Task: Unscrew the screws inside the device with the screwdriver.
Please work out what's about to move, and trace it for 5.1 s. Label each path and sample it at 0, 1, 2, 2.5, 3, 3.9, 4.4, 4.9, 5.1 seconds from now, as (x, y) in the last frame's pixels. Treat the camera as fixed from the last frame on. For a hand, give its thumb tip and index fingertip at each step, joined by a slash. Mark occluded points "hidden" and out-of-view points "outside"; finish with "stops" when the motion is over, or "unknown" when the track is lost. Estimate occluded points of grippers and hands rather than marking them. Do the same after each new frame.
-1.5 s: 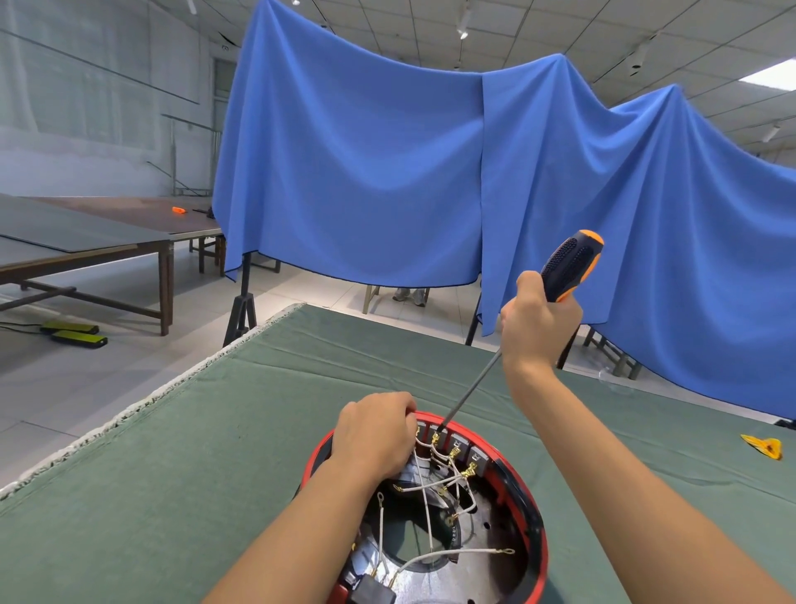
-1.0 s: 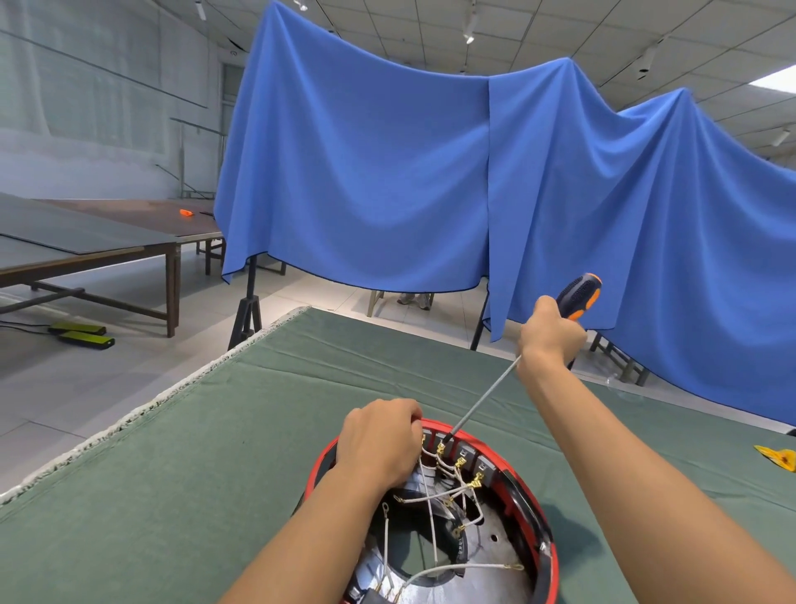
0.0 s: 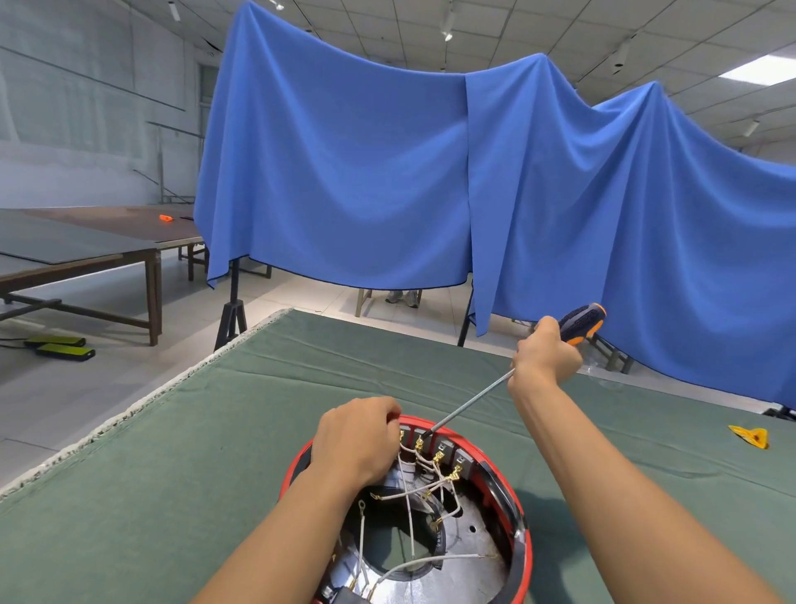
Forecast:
black and orange screwdriver: (573, 328) (579, 296) (513, 297) (515, 294) (516, 292) (490, 253) (536, 274) (510, 270) (515, 262)
left hand: (394, 408)/(401, 402) (375, 417)/(395, 413) (386, 434)/(408, 398) (385, 430)/(407, 398) (386, 428)/(408, 396) (387, 428)/(407, 397) (407, 418)/(408, 403) (405, 414)/(403, 416) (404, 414)/(399, 423)
right hand: (535, 327)/(535, 337) (535, 297)/(540, 314) (470, 298)/(477, 322) (468, 295)/(481, 323) (466, 297)/(480, 322) (462, 271)/(475, 290) (496, 287)/(508, 306) (468, 287)/(490, 310) (481, 279)/(495, 299)

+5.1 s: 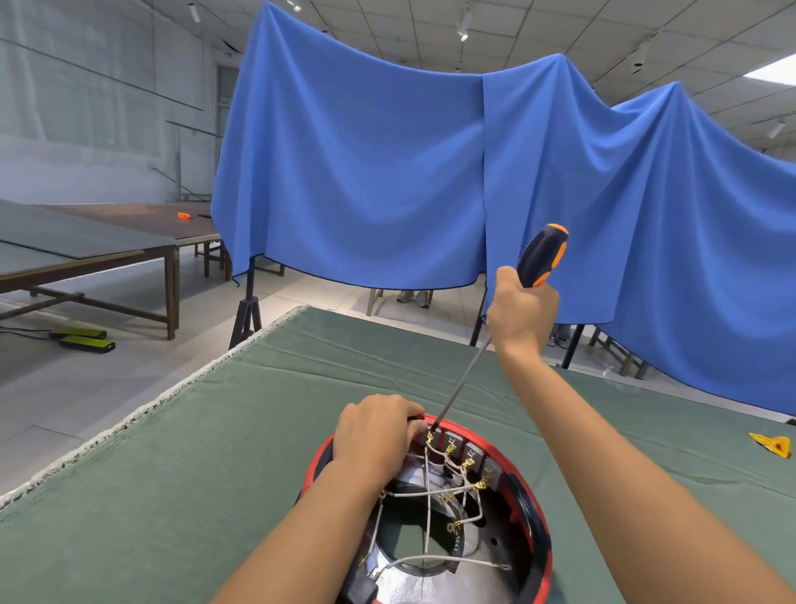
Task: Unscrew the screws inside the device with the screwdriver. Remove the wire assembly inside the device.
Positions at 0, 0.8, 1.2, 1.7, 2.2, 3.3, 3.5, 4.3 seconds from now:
black and orange screwdriver: (537, 263) (578, 282) (564, 368) (504, 429) (504, 431) (588, 397) (583, 436) (553, 477)
round red and black cooker device: (428, 521) (428, 521) (426, 533) (427, 538) (424, 534) (421, 530) (417, 530) (394, 514)
branched white wire assembly with brass terminals: (437, 492) (437, 492) (437, 492) (440, 494) (451, 407) (529, 362) (536, 401) (513, 450)
left hand: (424, 410)/(417, 419) (405, 413)/(421, 396) (422, 437)/(435, 444) (432, 460)/(445, 465) (422, 402)/(424, 407) (444, 394)/(440, 373) (483, 428)/(482, 424) (439, 425)/(441, 396)
right hand: (503, 279)/(516, 299) (535, 286)/(546, 312) (511, 345)/(514, 358) (465, 427)/(472, 425) (453, 420)/(469, 427) (542, 385)/(553, 413) (541, 418)/(552, 440) (540, 480)/(546, 448)

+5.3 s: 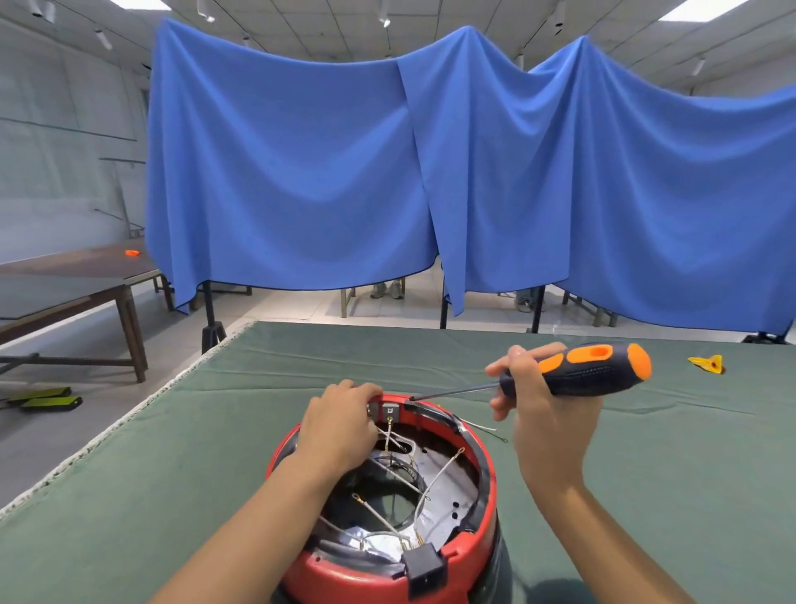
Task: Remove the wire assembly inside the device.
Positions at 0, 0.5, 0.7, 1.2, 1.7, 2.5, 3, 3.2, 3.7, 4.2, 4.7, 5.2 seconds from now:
black and orange screwdriver: (566, 374) (522, 371) (511, 378) (513, 319) (494, 266) (506, 275) (535, 297) (544, 306) (535, 320) (522, 333) (530, 374) (528, 377)
left hand: (363, 408)/(381, 379) (366, 408)/(381, 375) (367, 411)/(380, 377) (378, 414)/(383, 381) (371, 417)/(382, 379) stops
right hand: (514, 347)/(508, 371) (472, 356)/(463, 377) (466, 360)/(458, 380) (465, 323)/(470, 347) (458, 285)/(471, 298) (471, 289)/(482, 304) (494, 300)/(497, 309) (500, 307)/(497, 326) (491, 321)/(486, 338) (476, 328)/(458, 347) (495, 350)/(471, 377) (488, 353)/(473, 376)

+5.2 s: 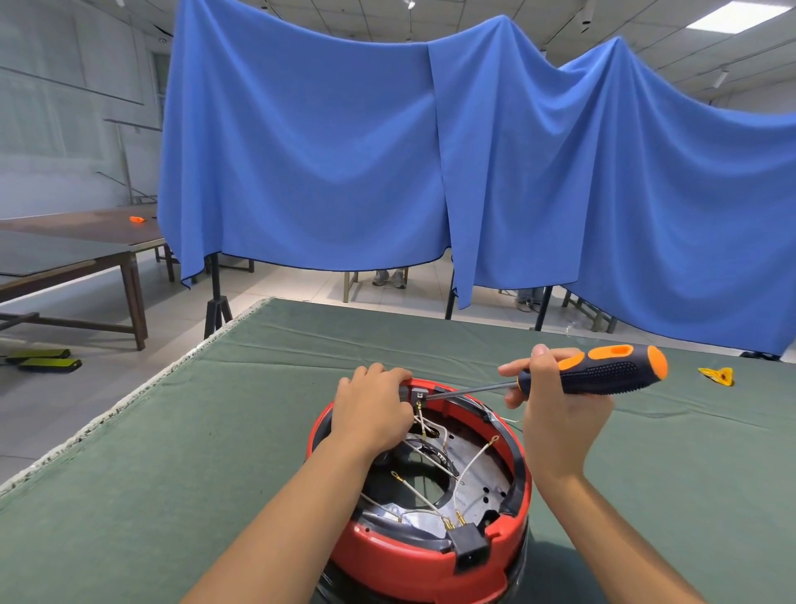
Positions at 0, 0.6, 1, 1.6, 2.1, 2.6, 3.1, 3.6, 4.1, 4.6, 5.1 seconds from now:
black and orange screwdriver: (582, 372) (546, 273) (565, 280) (580, 299) (572, 293) (619, 314) (557, 366) (518, 377) (565, 404) (561, 396) (601, 353)
short white wire with brass terminals: (423, 422) (423, 422) (423, 422) (423, 422) (428, 423) (434, 420) (437, 368) (466, 376) (529, 384) (524, 427) (524, 427)
left hand: (401, 395)/(410, 362) (401, 396)/(410, 362) (393, 391)/(395, 374) (397, 398)/(408, 393) (427, 400)/(416, 406) (433, 413)/(427, 415) (431, 369)/(427, 375) (450, 383)/(453, 385) (440, 399)/(448, 363) (384, 392)/(394, 368) (388, 404)/(405, 352)
right hand: (540, 346)/(524, 367) (515, 281)/(515, 297) (522, 290)/(524, 301) (532, 303)/(528, 321) (529, 299)/(525, 318) (569, 309)/(563, 327) (514, 343)/(520, 349) (463, 369)/(470, 375) (530, 386)/(541, 392) (530, 382)/(531, 383) (545, 339)/(534, 356)

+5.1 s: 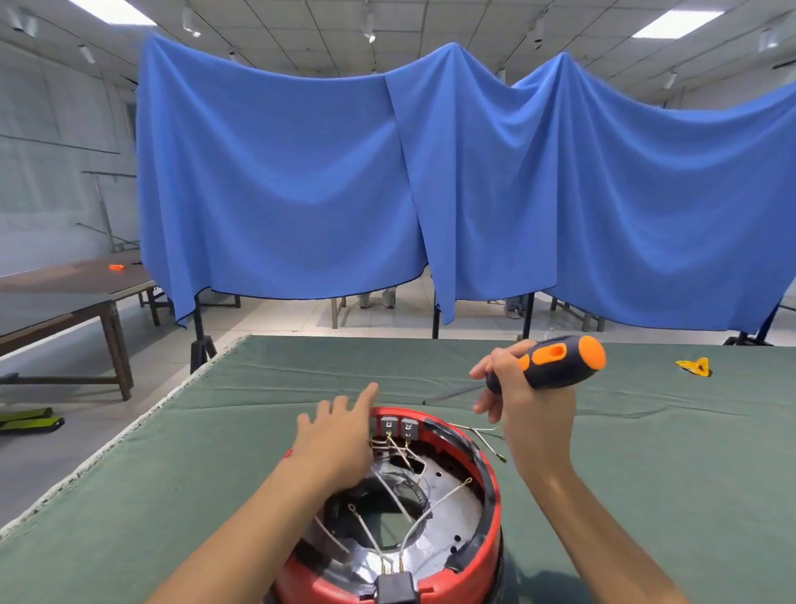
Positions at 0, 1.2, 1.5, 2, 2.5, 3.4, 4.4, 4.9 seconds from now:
black and orange screwdriver: (547, 365) (521, 385) (523, 381) (518, 298) (539, 306) (535, 303) (559, 312) (566, 352)
round red and black cooker device: (389, 513) (410, 507) (412, 507) (414, 509) (413, 513) (414, 521) stops
left hand: (358, 436)/(372, 380) (368, 428)/(365, 396) (370, 430)/(369, 396) (370, 438)/(374, 400) (371, 446)/(385, 400) (371, 439)/(381, 398) stops
right hand: (494, 356)/(485, 374) (472, 377)/(463, 392) (471, 374)/(465, 396) (479, 309)/(482, 321) (499, 310)/(505, 323) (494, 313)/(505, 327) (511, 312)/(509, 335) (512, 345)/(505, 369)

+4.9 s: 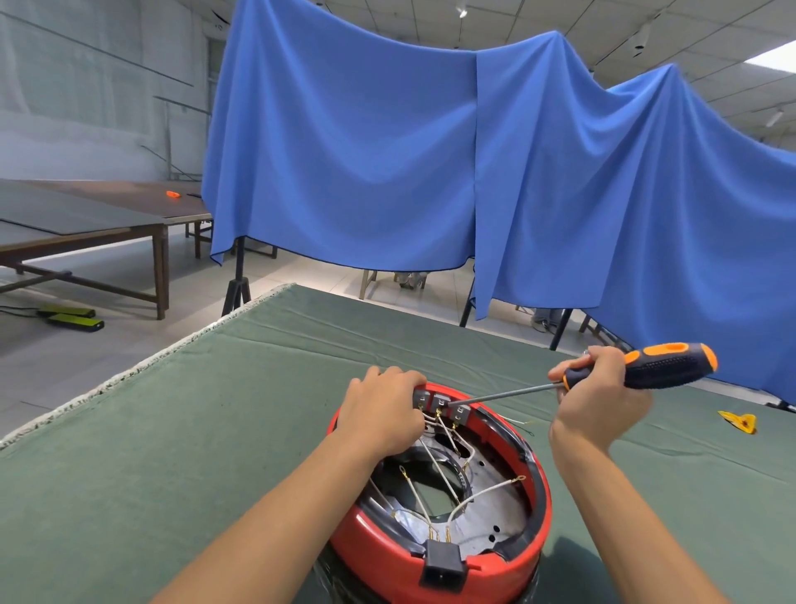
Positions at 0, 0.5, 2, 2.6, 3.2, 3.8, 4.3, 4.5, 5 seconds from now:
black and orange screwdriver: (644, 367) (607, 304) (639, 335) (625, 349) (610, 319) (627, 344) (603, 315) (604, 325) (633, 347)
left hand: (412, 402)/(425, 368) (413, 402)/(426, 367) (396, 393)/(404, 371) (388, 402)/(422, 375) (399, 398)/(427, 367) stops
right hand: (584, 348)/(573, 369) (563, 308)/(569, 321) (585, 324)/(587, 343) (573, 333)/(565, 355) (563, 317)/(565, 325) (574, 326)/(563, 351) (562, 315)/(565, 329) (566, 319)/(563, 334) (579, 329)/(571, 356)

